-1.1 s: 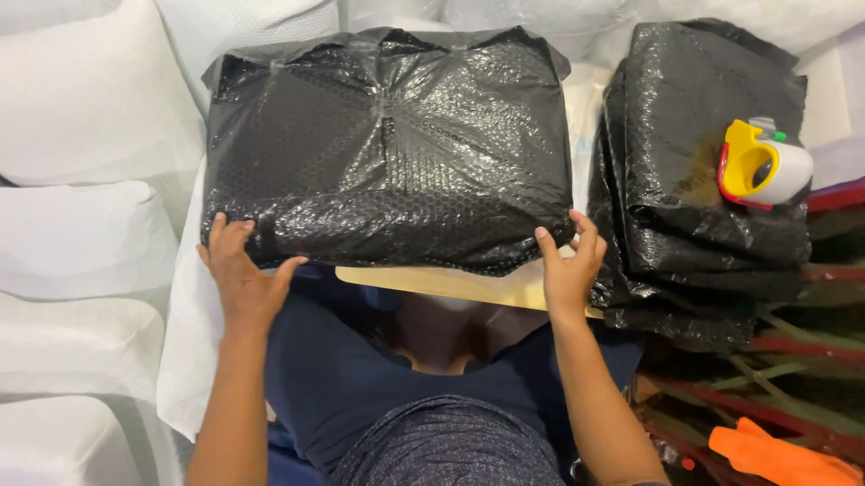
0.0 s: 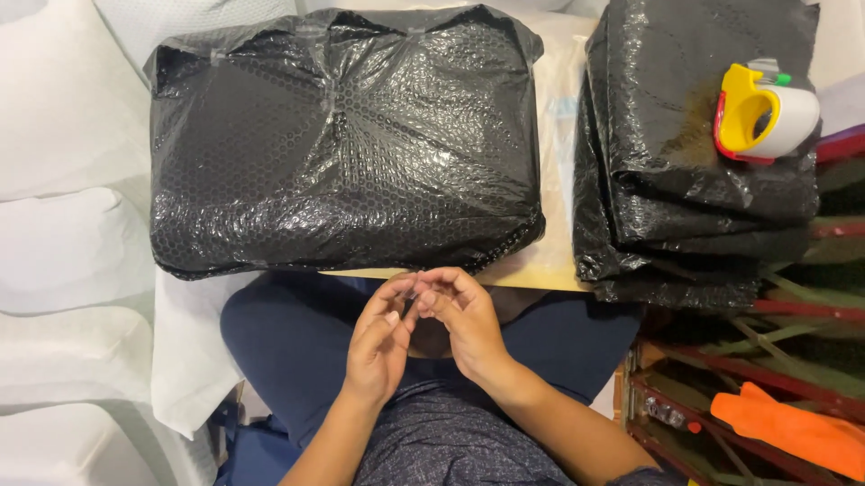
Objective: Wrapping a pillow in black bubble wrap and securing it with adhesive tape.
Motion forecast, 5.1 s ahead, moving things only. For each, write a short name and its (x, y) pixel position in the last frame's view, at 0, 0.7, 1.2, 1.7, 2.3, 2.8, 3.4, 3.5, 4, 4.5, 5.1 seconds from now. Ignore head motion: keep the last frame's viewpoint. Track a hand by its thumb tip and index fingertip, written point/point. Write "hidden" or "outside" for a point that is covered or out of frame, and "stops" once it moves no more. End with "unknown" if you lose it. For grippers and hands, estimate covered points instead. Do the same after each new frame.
left hand: (395, 319)/(412, 282) (445, 274)/(438, 259) (439, 250)/(425, 253) (432, 241)/(426, 237) (429, 239)/(423, 237) (429, 239)/(422, 236) (430, 238)/(422, 234) (431, 237)/(422, 233) (429, 237)/(423, 232) (446, 245)/(428, 224) (187, 179)/(162, 162)
right hand: (426, 298)/(424, 279) (480, 276)/(494, 275) (472, 241)/(480, 240) (471, 234)/(477, 230) (454, 259)/(455, 260) (451, 244)/(448, 246) (453, 235)/(453, 237) (452, 234)/(455, 236) (455, 228)/(478, 228) (458, 236)/(507, 192) (530, 148)/(544, 139)

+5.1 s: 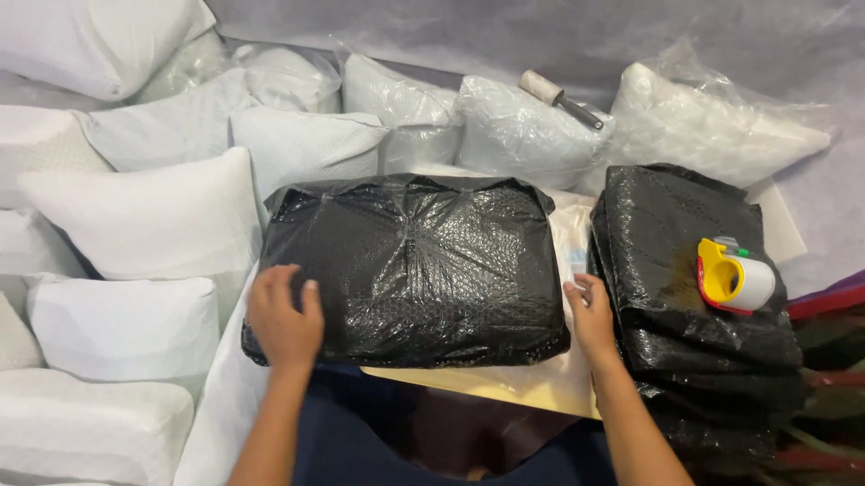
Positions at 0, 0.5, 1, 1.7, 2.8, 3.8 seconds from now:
pillow wrapped in black bubble wrap: (409, 271) (416, 261) (402, 204) (423, 299) outside outside
left hand: (308, 283)/(297, 269) (286, 269)/(265, 260) (127, 246)/(203, 221) (185, 397)/(172, 406) outside outside
right hand: (567, 282)/(576, 276) (537, 245)/(551, 229) (594, 259)/(612, 226) (552, 254)/(564, 230) outside/(262, 451) (170, 467)/(174, 449)

